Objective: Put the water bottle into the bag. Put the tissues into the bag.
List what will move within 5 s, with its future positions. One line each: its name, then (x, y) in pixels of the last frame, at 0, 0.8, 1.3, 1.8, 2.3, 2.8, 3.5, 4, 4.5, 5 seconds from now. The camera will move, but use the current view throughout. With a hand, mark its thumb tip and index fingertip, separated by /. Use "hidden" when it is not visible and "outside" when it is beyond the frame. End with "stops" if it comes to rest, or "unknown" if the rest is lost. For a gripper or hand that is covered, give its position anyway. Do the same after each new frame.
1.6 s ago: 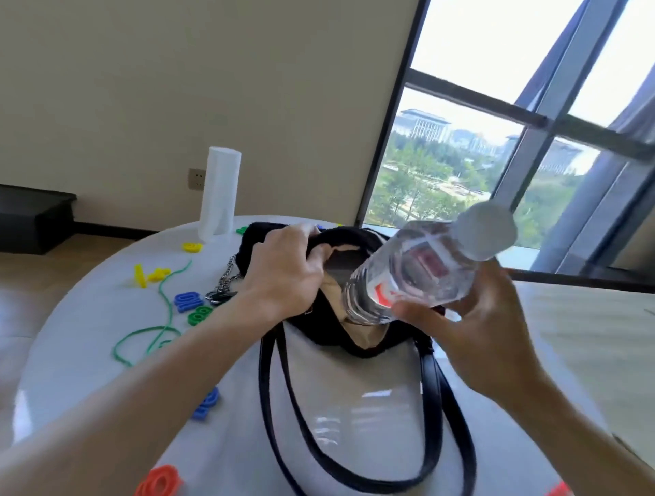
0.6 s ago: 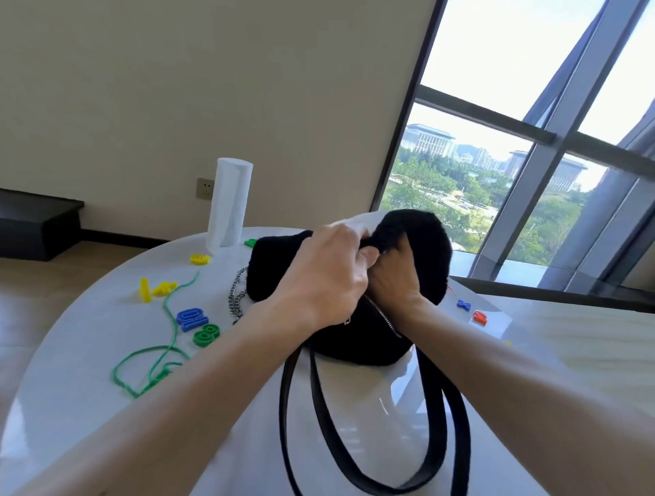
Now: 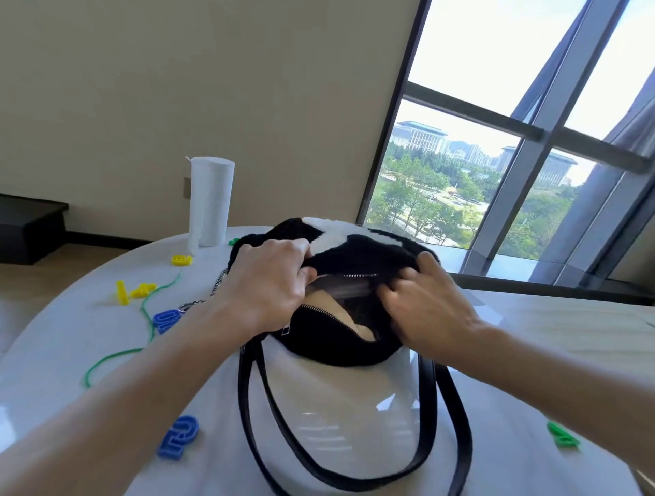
black plush bag with white bear: (338, 286) (321, 297) (321, 297) (321, 297) (321, 297) (321, 297) (321, 297) (321, 297) (343, 296) (339, 289)
white tissue roll: (210, 202) (210, 202) (199, 201) (275, 119) (432, 227) (402, 297) (381, 287) (390, 291) (469, 239) (473, 229)
left hand: (316, 261)/(307, 267) (267, 292)/(245, 297) (220, 250)/(207, 257) (244, 75)/(242, 104) (357, 89)/(389, 129) (464, 227)/(420, 237) (447, 227)/(398, 221) (464, 214)/(447, 244) (364, 295)/(373, 308) (323, 293)/(311, 270)
right hand: (399, 311)/(400, 306) (220, 178)/(217, 140) (198, 176)/(214, 160) (281, 146)/(317, 88) (458, 237)/(519, 132) (454, 254)/(469, 161) (439, 240)/(403, 236) (435, 241)/(404, 227) (507, 218)/(489, 207) (496, 222)/(500, 202)

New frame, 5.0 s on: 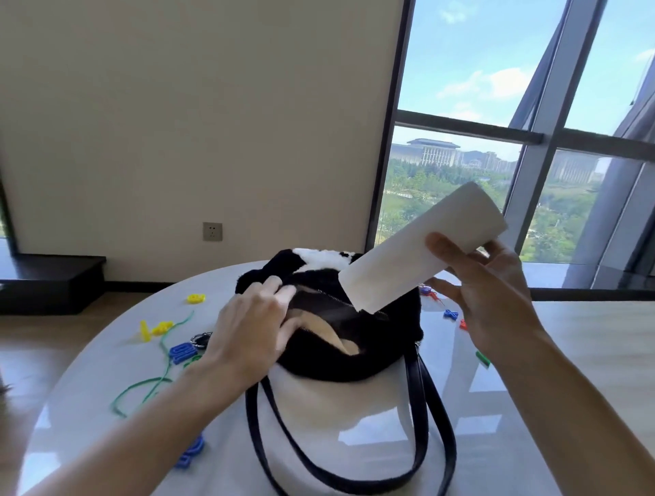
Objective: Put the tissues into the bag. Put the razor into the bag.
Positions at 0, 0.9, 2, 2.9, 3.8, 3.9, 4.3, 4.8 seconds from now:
black plush bag with white bear: (333, 312) (323, 292) (335, 322) (343, 309) (353, 330) stops
white tissue roll: (422, 248) (311, 283) hidden hidden hidden hidden hidden hidden
black electric razor: hidden hidden hidden hidden (350, 204) (337, 216) (350, 242) (366, 243)
left hand: (305, 316)/(295, 297) (283, 286)/(299, 228) (292, 336)/(292, 319) (294, 266)/(299, 244) (340, 251)/(325, 220) (358, 251)/(329, 220) (357, 266)/(340, 250) (353, 259)/(384, 262)
right hand: (432, 242)/(443, 222) (331, 280)/(315, 261) (319, 237)/(317, 228) (363, 278)/(356, 265) (337, 185)/(345, 169) (327, 188)/(340, 176) (358, 200)/(374, 193) (369, 239)/(392, 186)

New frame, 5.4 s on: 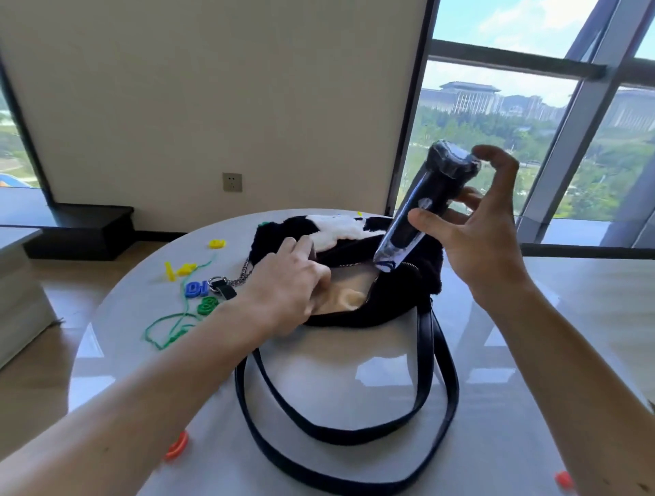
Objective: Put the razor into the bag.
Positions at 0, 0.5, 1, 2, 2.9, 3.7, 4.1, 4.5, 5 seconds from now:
black electric razor: (425, 205) (337, 241) (327, 262) (321, 269) (350, 290) (347, 277) (380, 298) (351, 297) (353, 305)
left hand: (326, 294)/(323, 289) (337, 285)/(308, 245) (331, 278)/(310, 229) (318, 292)/(314, 250) (345, 303)/(326, 270) (391, 321)/(410, 308) (362, 294)/(368, 300) (323, 301)/(345, 289) (353, 311)/(345, 290)
right hand: (414, 217)/(467, 159) (339, 266)/(343, 200) (335, 267)/(301, 239) (332, 277)/(319, 247) (330, 277)/(335, 282) (318, 266)/(317, 264) (358, 280)/(350, 283) (356, 300)/(348, 287) (367, 342)/(368, 338)

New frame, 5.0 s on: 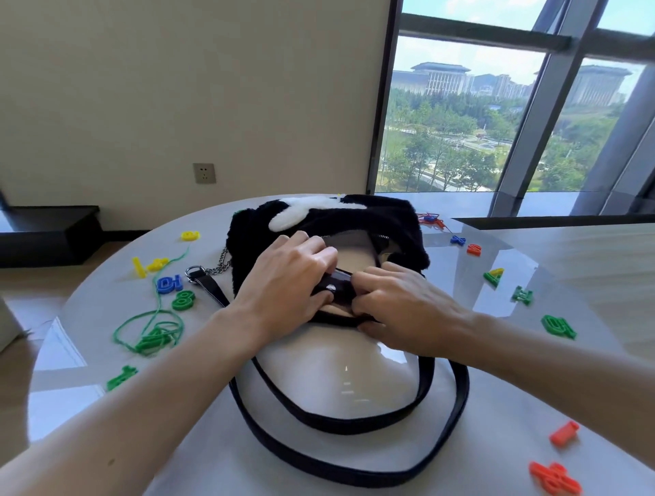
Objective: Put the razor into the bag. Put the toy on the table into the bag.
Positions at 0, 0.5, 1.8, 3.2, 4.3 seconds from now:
black electric razor: (338, 286) (348, 277) (343, 280) stops
left hand: (339, 293)/(329, 272) (343, 281)/(337, 252) (279, 294)/(294, 290) (328, 292)/(331, 295) outside
right hand: (355, 324)/(356, 319) (357, 327)/(346, 312) (368, 301)/(379, 304) (336, 316)/(338, 312) outside

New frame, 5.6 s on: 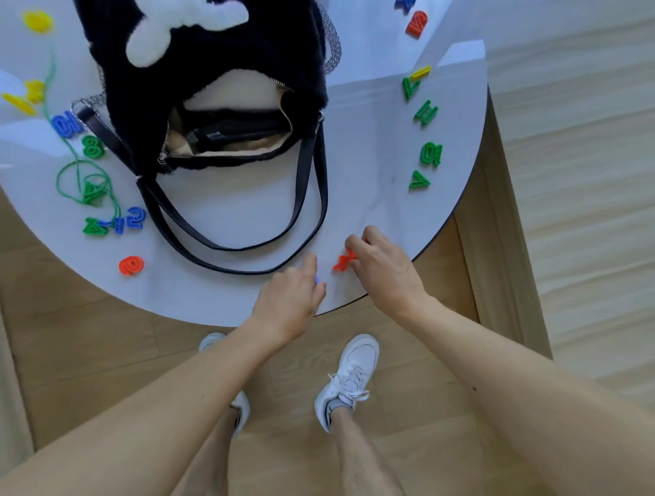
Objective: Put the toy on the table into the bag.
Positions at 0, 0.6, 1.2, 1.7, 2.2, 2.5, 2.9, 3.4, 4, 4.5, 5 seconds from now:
blue toy letter: hidden hidden hidden (312, 264) (327, 210) (364, 196) (377, 199) (325, 185) (256, 166) (233, 125) (228, 118)
blue toy zero: (316, 279) (316, 279) (320, 267) (331, 209) (358, 182) (373, 167) (388, 177) hidden hidden hidden hidden
red cross-shaped toy piece: hidden (311, 299) (308, 295) (313, 236) (334, 208) (373, 186) (384, 193) (394, 140) (251, 166) (210, 104) (211, 100)
red toy bar: (345, 261) (344, 265) (325, 274) (332, 217) (358, 178) (372, 155) hidden hidden hidden (235, 91) hidden
green toy letter V: (419, 181) (419, 181) (419, 181) (419, 181) (419, 181) (419, 178) (420, 173) (350, 159) (243, 137) hidden hidden
green toy number 10: (431, 154) (431, 154) (431, 154) (431, 154) (431, 154) (431, 154) (429, 154) (422, 122) (236, 124) (220, 81) hidden
left hand: (324, 276)/(308, 272) (301, 245)/(294, 267) (322, 284)/(303, 293) (312, 220)/(318, 232) (330, 156)/(341, 178) (375, 124)/(386, 153) (388, 137)/(402, 154) (397, 102)/(448, 98) (214, 109)/(242, 104) (188, 74)/(210, 79) (198, 63)/(200, 56)
right hand: (356, 256)/(356, 252) (341, 265)/(342, 262) (335, 277)/(334, 274) (328, 226)/(341, 222) (323, 197)/(325, 185) (413, 132)/(431, 101) (417, 172)/(417, 157) (411, 131)/(407, 108) (319, 72)/(319, 85) (304, 106)/(308, 117) (339, 114)/(345, 128)

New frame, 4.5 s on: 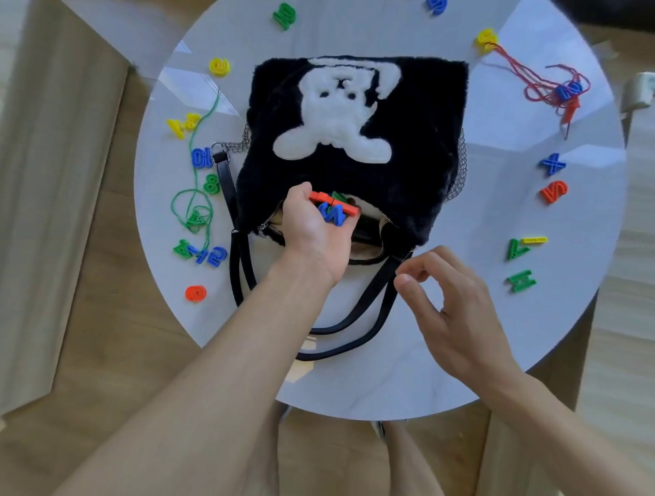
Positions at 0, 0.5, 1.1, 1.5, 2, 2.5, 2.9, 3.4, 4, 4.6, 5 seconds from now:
black plush bag with white bear: (353, 148) (353, 148) (353, 148) (353, 148) (353, 148) (353, 148) (353, 148) (353, 148) (345, 140) (274, 145) (274, 145)
green toy letter H: (521, 281) (521, 281) (521, 281) (534, 277) (570, 260) (525, 245) (505, 260) hidden hidden hidden hidden
green angular toy piece: (516, 250) (516, 250) (516, 250) (528, 254) (545, 261) (522, 263) (504, 265) hidden hidden hidden hidden
yellow toy bar: (534, 240) (534, 240) (534, 240) (542, 240) (526, 242) (510, 244) (497, 246) hidden hidden hidden hidden
red toy letter S: (554, 191) (554, 191) (554, 191) (554, 191) (554, 191) (554, 191) (556, 185) (526, 246) hidden hidden hidden
blue toy letter X: (552, 164) (552, 164) (552, 164) (552, 164) (552, 164) (552, 164) (544, 176) (500, 242) hidden hidden hidden
left hand: (315, 188)/(331, 188) (327, 193)/(332, 175) (441, 262)/(455, 252) (531, 253)/(550, 218) (560, 242)/(563, 244) (520, 216)/(545, 239) (501, 228)/(532, 242) (483, 205)/(557, 222) (216, 248)/(219, 287) (212, 310)/(200, 295) (192, 297)/(205, 292)
right hand: (402, 275)/(401, 285) (431, 295)/(430, 308) (518, 290)/(564, 255) (517, 281)/(540, 259) (566, 265)/(580, 254) (577, 207)/(605, 173) (529, 191)/(539, 167) (504, 251)/(494, 242) (220, 238)/(219, 200) (222, 257)/(171, 241) (213, 246)/(180, 249)

